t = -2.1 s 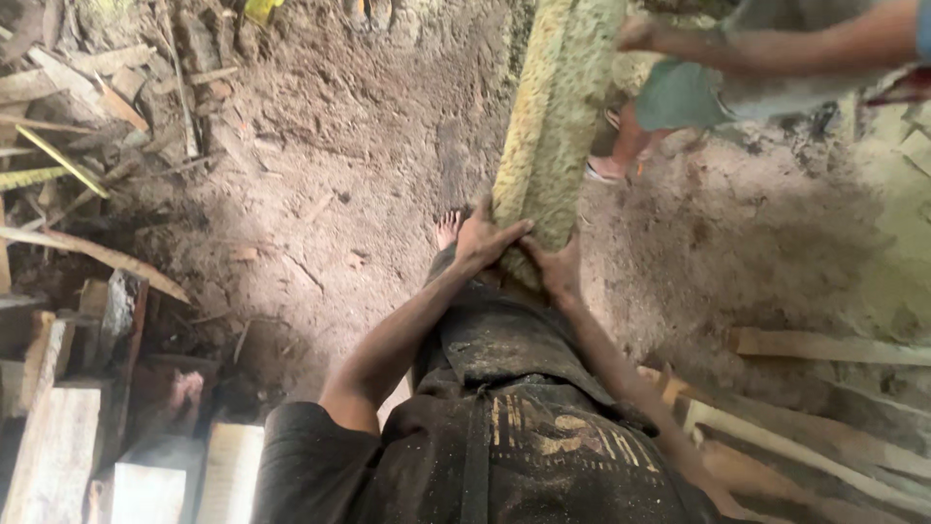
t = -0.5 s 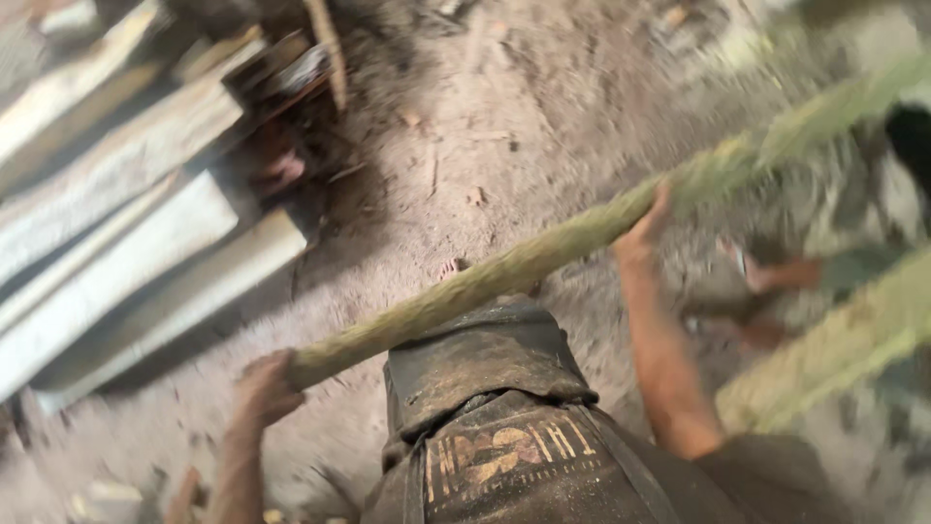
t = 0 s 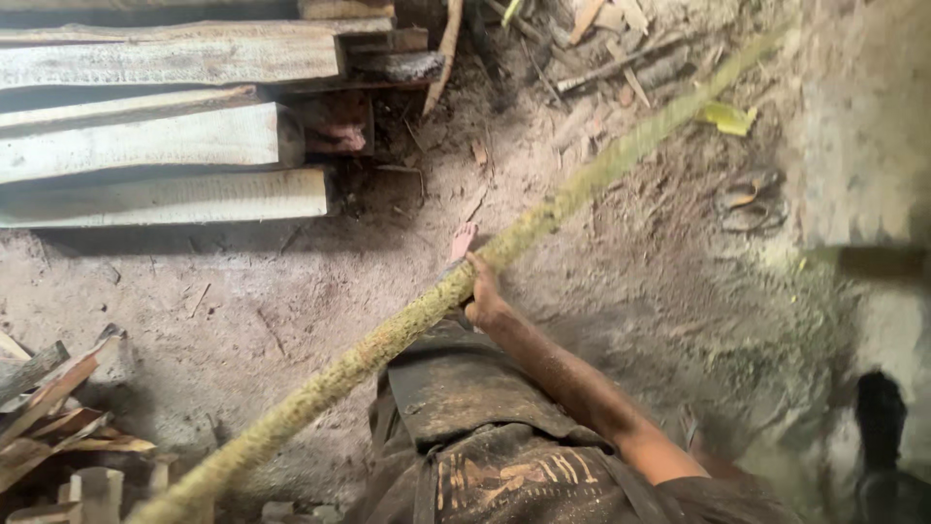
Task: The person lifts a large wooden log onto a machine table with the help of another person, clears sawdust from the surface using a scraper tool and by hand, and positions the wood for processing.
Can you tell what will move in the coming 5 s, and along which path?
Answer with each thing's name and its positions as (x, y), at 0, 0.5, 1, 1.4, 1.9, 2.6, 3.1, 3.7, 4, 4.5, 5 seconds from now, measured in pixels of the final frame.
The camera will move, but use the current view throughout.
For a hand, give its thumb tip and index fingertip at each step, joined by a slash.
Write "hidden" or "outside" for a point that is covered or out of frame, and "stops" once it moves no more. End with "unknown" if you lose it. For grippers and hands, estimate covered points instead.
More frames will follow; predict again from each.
thin bark-edged wood strip: (487, 262) outside hidden hidden hidden hidden hidden hidden hidden hidden hidden
left hand: (326, 406)/(315, 398) (379, 68)/(380, 61) outside (856, 211)/(862, 208) outside outside outside outside outside outside outside
right hand: (472, 249)/(457, 256) (400, 86)/(390, 68) (689, 206)/(689, 205) (849, 307)/(847, 305) outside outside outside outside outside outside outside

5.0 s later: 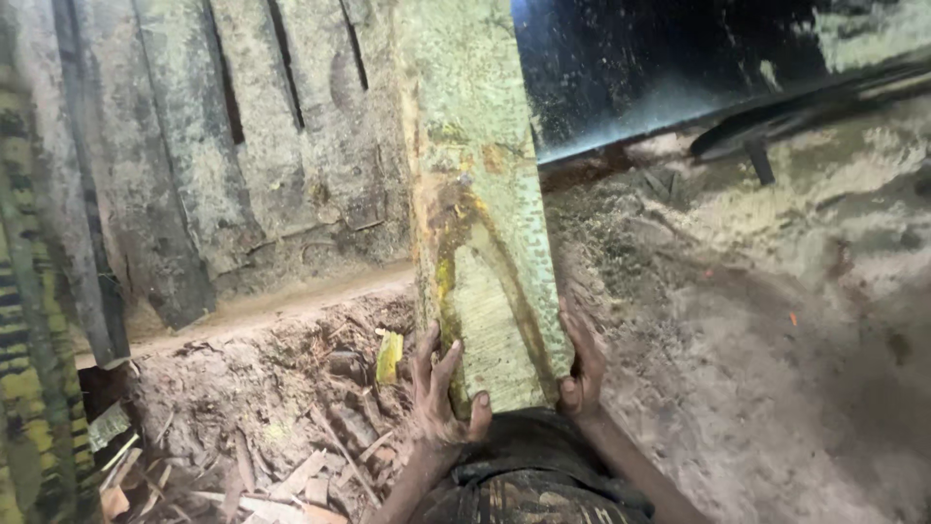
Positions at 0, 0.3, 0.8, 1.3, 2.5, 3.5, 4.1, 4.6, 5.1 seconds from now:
large squared wooden log: (477, 196) (477, 190) (476, 184) (478, 185) (477, 182) (479, 184) (487, 130) (514, 49) (548, 6)
left hand: (479, 390)/(456, 343) (479, 385)/(455, 340) (479, 385)/(456, 340) (482, 388)/(458, 340) (481, 392)/(455, 346) (477, 384)/(455, 342) (471, 283)/(458, 244) (518, 135)/(493, 97) (608, 133)/(557, 77)
right hand: (569, 383)/(564, 316) (571, 376)/(565, 312) (574, 376)/(567, 314) (571, 374)/(566, 312) (570, 378)/(563, 318) (564, 376)/(559, 308) (560, 281)/(557, 227) (603, 130)/(596, 84) (684, 181)/(675, 173)

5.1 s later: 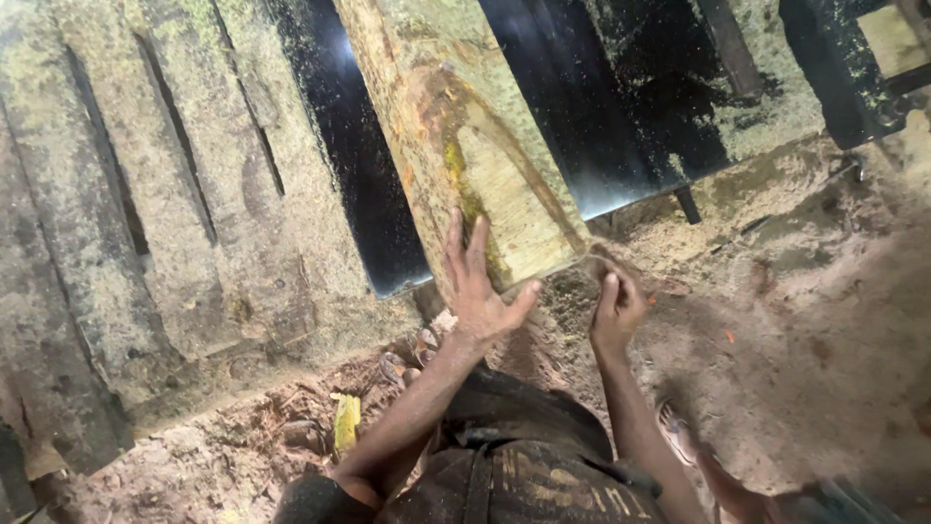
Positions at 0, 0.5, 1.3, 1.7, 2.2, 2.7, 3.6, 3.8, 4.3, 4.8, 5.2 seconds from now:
large squared wooden log: (458, 138) (483, 117) (526, 49) (526, 49) (540, 48) (570, 62) (597, 108) (605, 119) (617, 146) (605, 173) (598, 187)
left hand: (527, 276)/(472, 220) (470, 172)/(437, 138) (459, 213)/(434, 200) (421, 177)/(415, 168) (436, 59)/(423, 71) (468, 105)/(457, 108) (500, 173)/(476, 169) (508, 187)/(483, 180) (524, 223)/(496, 212) (521, 255)/(493, 249) (519, 277)/(534, 265)
right hand: (612, 276)/(604, 265) (650, 250)/(644, 238) (701, 252)/(694, 243) (676, 161)/(675, 149) (640, 124)/(643, 123) (635, 122)/(638, 130) (639, 132)/(598, 137) (642, 149)/(599, 152) (654, 187)/(617, 188) (642, 220)/(598, 231) (641, 239)/(599, 250)

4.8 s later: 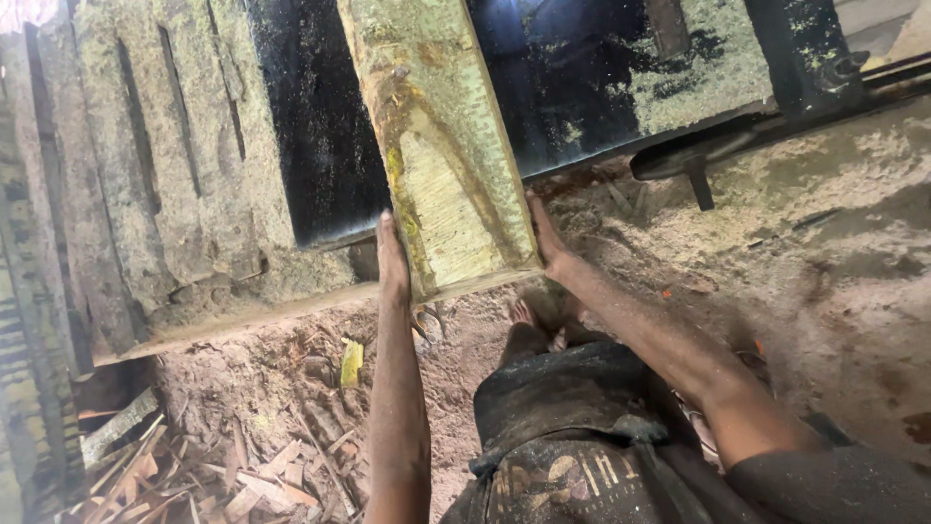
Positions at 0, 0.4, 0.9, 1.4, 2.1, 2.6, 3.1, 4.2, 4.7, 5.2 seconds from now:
large squared wooden log: (441, 143) (443, 157) (446, 175) (443, 168) (423, 146) (422, 129) (427, 141) (438, 153) (446, 194) (457, 237)
left hand: (387, 218)/(392, 214) (395, 240)/(435, 233) (410, 256)/(446, 246) (417, 269)/(451, 257) (404, 246)/(451, 240) (402, 245)/(448, 238) (405, 249)/(443, 242) (389, 256)/(424, 249) (394, 282)/(430, 274) (405, 297)/(442, 285)
right hand: (538, 195)/(521, 206) (541, 215)/(512, 225) (550, 232)/(525, 243) (554, 237)/(531, 246) (578, 222)/(557, 232) (537, 221)/(517, 230) (540, 225)/(519, 233) (545, 242)/(520, 251) (549, 269)/(538, 264) (561, 280)/(531, 285)

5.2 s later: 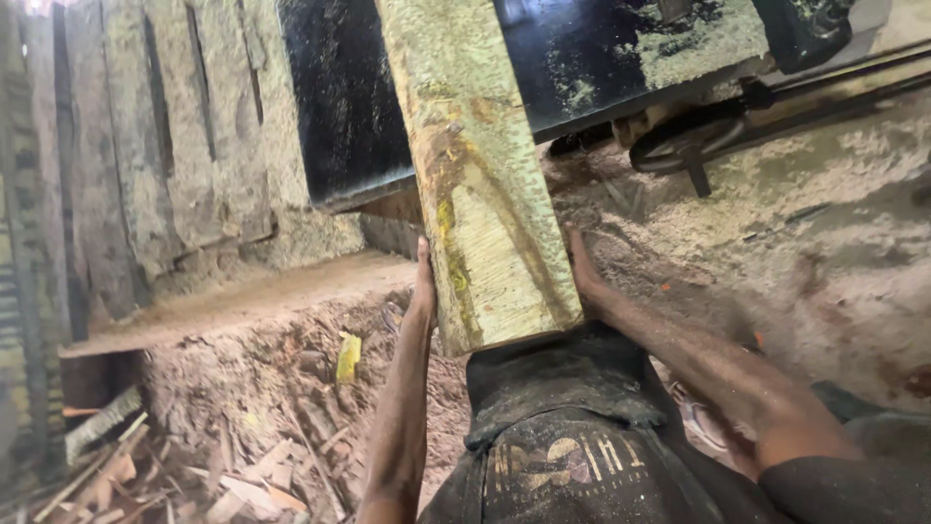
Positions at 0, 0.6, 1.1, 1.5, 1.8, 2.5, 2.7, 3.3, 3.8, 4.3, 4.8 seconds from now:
large squared wooden log: (477, 172) (488, 197) (483, 202) (490, 216) (498, 233) (498, 245) (497, 248) (503, 267) (517, 298) (526, 329) (531, 326)
left hand: (420, 243)/(455, 242) (427, 262)/(451, 261) (425, 278)/(447, 274) (430, 289)/(449, 283) (434, 299)/(454, 292) (438, 321)/(458, 311) (440, 327)/(454, 317) (444, 340)/(465, 328) (452, 360)/(465, 343) (459, 396)/(476, 372) (462, 400)/(486, 375)
right hand: (573, 228)/(542, 240) (563, 250)/(548, 252) (586, 260)/(547, 269) (591, 269)/(551, 278) (589, 283)/(556, 289) (603, 301)/(575, 305) (605, 306)/(590, 301) (607, 317)/(575, 326) (617, 331)/(575, 337) (626, 368)/(582, 368) (629, 374)/(588, 379)

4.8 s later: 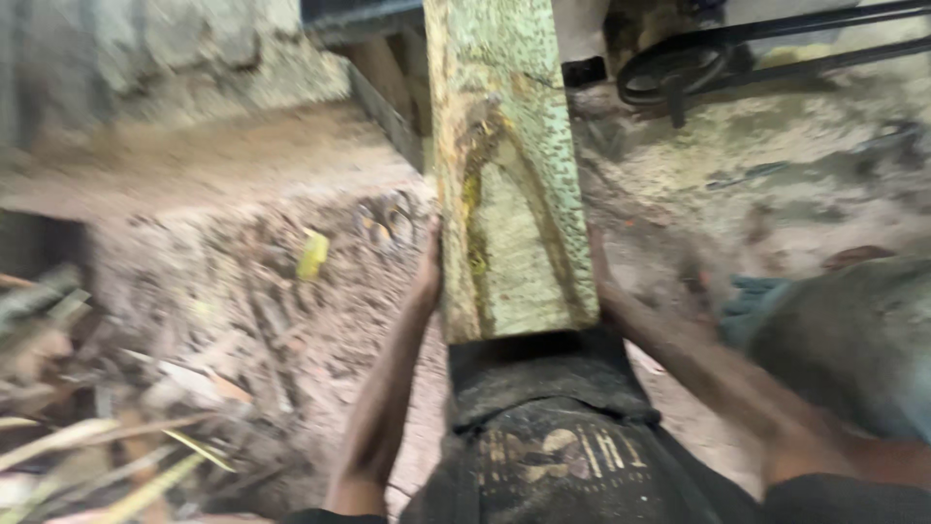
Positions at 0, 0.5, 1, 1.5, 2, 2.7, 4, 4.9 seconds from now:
large squared wooden log: (509, 167) (493, 155) (500, 188) (498, 206) (498, 232) (519, 309) (530, 402) (538, 470)
left hand: (433, 222)/(457, 221) (421, 230)/(451, 233) (424, 260)/(441, 260) (424, 283)/(448, 282) (428, 309)/(453, 306) (439, 352)/(461, 337) (448, 441)/(467, 412) (452, 503)/(478, 469)
right hand: (591, 223)/(553, 232) (583, 238)/(547, 259) (592, 265)/(550, 279) (592, 287)/(553, 301) (598, 313)/(561, 323) (613, 357)/(558, 356) (631, 436)/(570, 429) (636, 508)/(581, 483)

